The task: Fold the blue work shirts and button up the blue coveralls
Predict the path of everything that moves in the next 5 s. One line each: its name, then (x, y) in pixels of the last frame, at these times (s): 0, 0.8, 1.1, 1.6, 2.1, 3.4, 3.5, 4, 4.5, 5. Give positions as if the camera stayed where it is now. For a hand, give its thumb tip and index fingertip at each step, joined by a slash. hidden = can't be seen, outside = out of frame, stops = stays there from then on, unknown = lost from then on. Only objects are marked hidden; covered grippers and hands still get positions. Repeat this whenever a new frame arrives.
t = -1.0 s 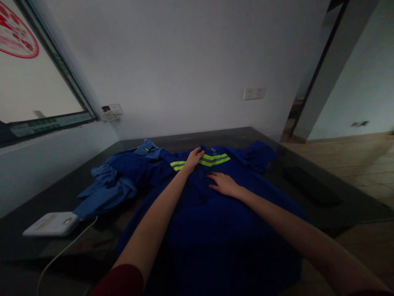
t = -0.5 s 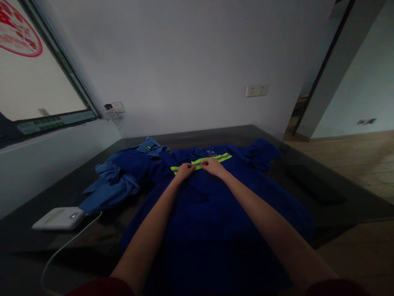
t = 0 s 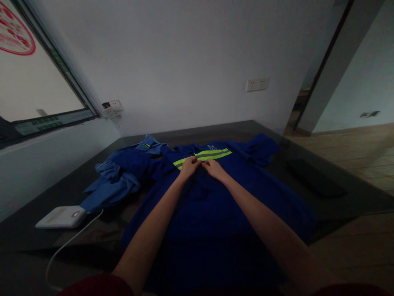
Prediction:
left hand: (200, 161)/(198, 165) (200, 163)/(196, 168) (200, 164)/(196, 168) (201, 163)/(199, 166) (201, 161)/(200, 162) (207, 167)/(203, 170) (206, 165)/(202, 167) (203, 153)/(200, 156) (204, 171)/(203, 169) (204, 168)/(201, 172)
right hand: (202, 164)/(203, 168) (202, 166)/(203, 169) (202, 167)/(204, 169) (203, 166)/(205, 167) (198, 170)/(201, 167) (209, 156)/(211, 154) (208, 156)/(210, 156) (202, 158)/(204, 157) (204, 168)/(207, 168) (204, 166)/(207, 166)

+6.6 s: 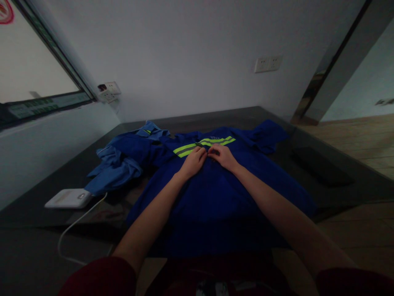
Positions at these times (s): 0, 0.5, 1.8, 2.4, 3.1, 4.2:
left hand: (207, 153)/(206, 158) (207, 157)/(205, 161) (206, 154)/(207, 156) (205, 152)/(205, 153) (205, 150)/(203, 153) (197, 145)/(196, 149)
right hand: (208, 155)/(209, 155) (208, 158)/(200, 151) (209, 157)/(206, 156) (209, 156)/(202, 156) (206, 154)/(205, 153) (212, 147)/(210, 147)

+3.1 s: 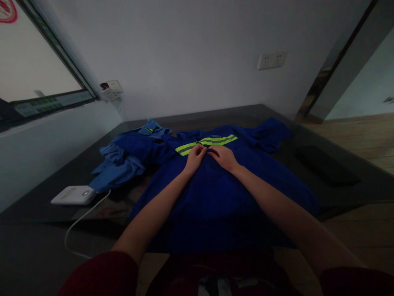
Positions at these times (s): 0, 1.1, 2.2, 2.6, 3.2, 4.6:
dark blue work shirt with yellow-green stripes: (215, 190) (214, 190) (212, 184) (212, 180) (213, 178) (216, 179)
left hand: (207, 148)/(205, 151) (200, 143)/(198, 147) (180, 140)/(184, 139) (185, 137)/(191, 128) (178, 189)/(173, 185) (208, 160)/(211, 156)
right hand: (208, 152)/(207, 151) (214, 145)/(212, 145) (228, 140)/(227, 141) (221, 136)/(220, 127) (247, 192)/(251, 185) (212, 153)/(212, 152)

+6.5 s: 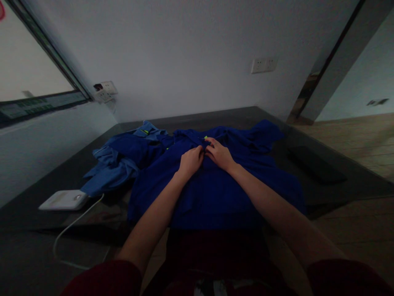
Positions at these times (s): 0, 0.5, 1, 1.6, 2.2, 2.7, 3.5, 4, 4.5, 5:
left hand: (202, 153)/(203, 153) (201, 150)/(204, 144) (202, 152)/(204, 151) (199, 149)/(203, 149) (204, 149)/(205, 150) (206, 149)/(206, 151) (212, 153)/(209, 157) (208, 162)/(204, 161) stops
right hand: (206, 153)/(205, 152) (208, 152)/(205, 150) (209, 151)/(204, 148) (207, 151)/(203, 148) (207, 152)/(203, 151) (206, 152)/(204, 152) (223, 137)/(220, 139) (219, 140)/(213, 135) (203, 162)/(208, 162) (206, 161)/(210, 163)

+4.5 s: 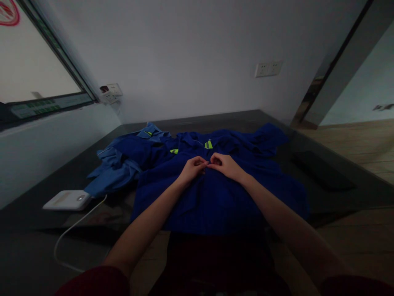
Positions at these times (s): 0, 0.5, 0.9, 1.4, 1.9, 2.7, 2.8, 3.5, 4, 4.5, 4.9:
left hand: (211, 163)/(206, 165) (211, 163)/(206, 165) (211, 166)/(206, 169) (213, 171)/(205, 173) (211, 168)/(207, 171) (210, 167)/(208, 172) (210, 166)/(209, 171) (211, 168)/(207, 174) (206, 162)/(209, 159) (215, 176)/(204, 178) (210, 176)/(202, 179)
right hand: (207, 165)/(212, 165) (210, 164)/(213, 166) (211, 166)/(214, 167) (212, 166)/(214, 166) (212, 167)/(213, 168) (211, 170)/(209, 169) (212, 170)/(208, 168) (211, 169)/(209, 169) (216, 160)/(213, 161) (224, 154)/(223, 154) (225, 169)/(219, 165)

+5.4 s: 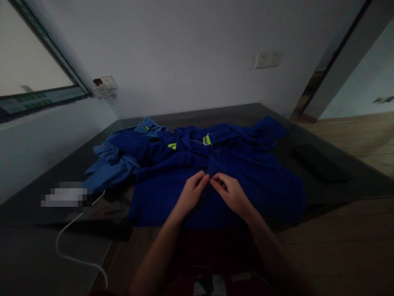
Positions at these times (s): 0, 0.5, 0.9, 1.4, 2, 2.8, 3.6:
left hand: (209, 176)/(203, 185) (207, 182)/(203, 196) (210, 183)/(208, 190) (206, 181)/(206, 191) (211, 185)/(210, 193) (206, 184)/(208, 193) (209, 186)/(209, 192)

